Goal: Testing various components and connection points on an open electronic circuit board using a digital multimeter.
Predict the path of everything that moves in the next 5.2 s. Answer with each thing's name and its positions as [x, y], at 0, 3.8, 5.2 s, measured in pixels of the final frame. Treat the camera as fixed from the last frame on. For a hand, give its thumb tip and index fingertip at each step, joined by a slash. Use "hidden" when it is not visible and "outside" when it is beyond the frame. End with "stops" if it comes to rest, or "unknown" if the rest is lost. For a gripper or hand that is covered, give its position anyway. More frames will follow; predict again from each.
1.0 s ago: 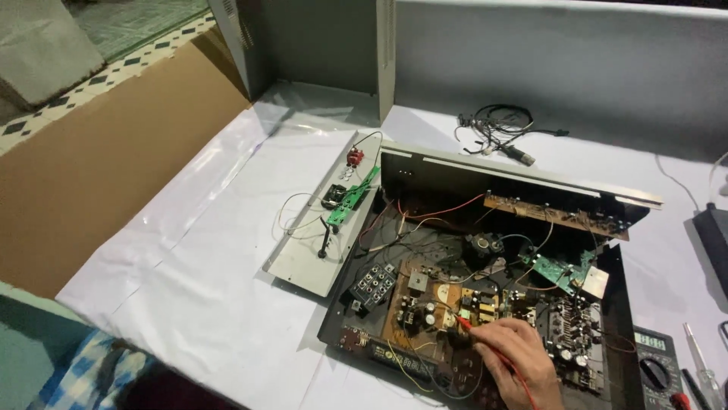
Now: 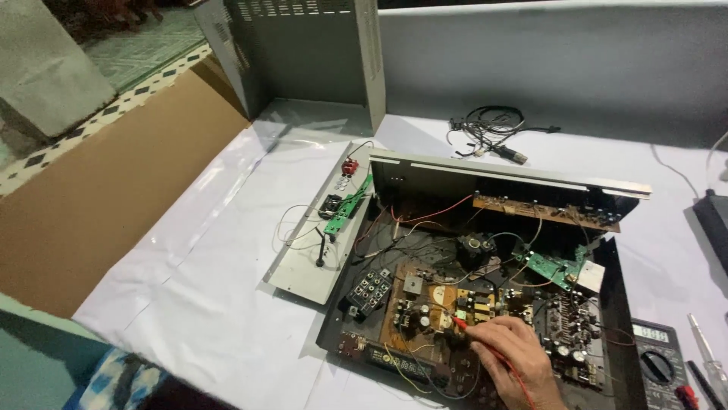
left hand: [55, 374]/[93, 369] [338, 383]/[334, 392] [432, 302]/[442, 309]
right hand: [475, 348]/[468, 328] [482, 341]/[475, 322] [480, 334]/[473, 323]

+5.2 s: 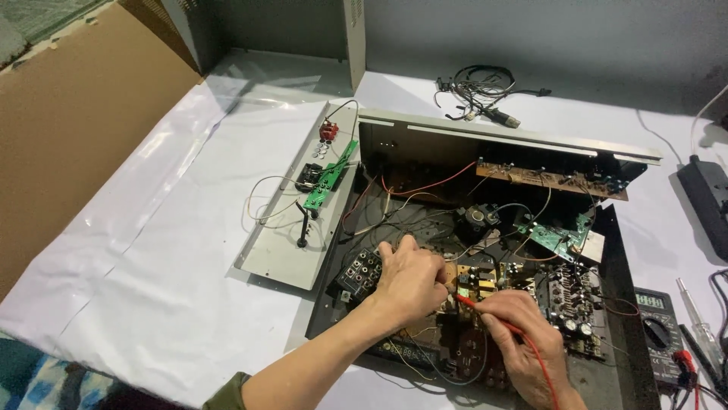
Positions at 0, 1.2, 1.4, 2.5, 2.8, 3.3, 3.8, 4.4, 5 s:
left hand: [431, 285]/[443, 292] [426, 287]/[440, 293] [428, 285]/[440, 294] [427, 286]/[439, 296] [427, 286]/[439, 294] [427, 286]/[437, 297] [429, 285]/[439, 296] [430, 285]/[440, 295] [444, 277]/[443, 286]

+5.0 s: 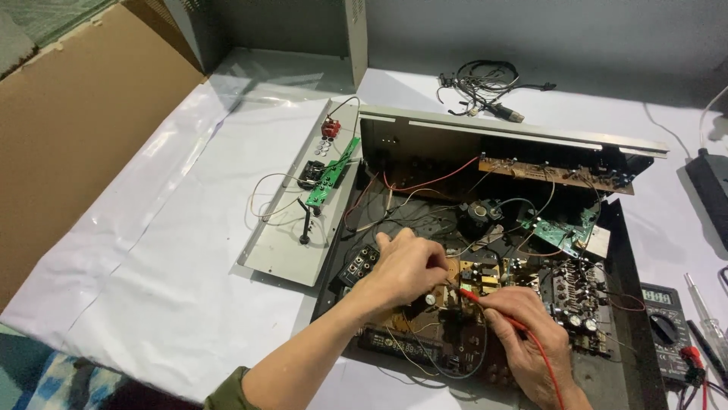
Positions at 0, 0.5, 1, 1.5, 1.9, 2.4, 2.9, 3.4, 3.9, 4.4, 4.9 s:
left hand: [446, 273]/[445, 281] [437, 274]/[445, 283] [436, 277]/[446, 284] [432, 273]/[444, 283] [436, 278]/[447, 282] [434, 276]/[448, 283] stops

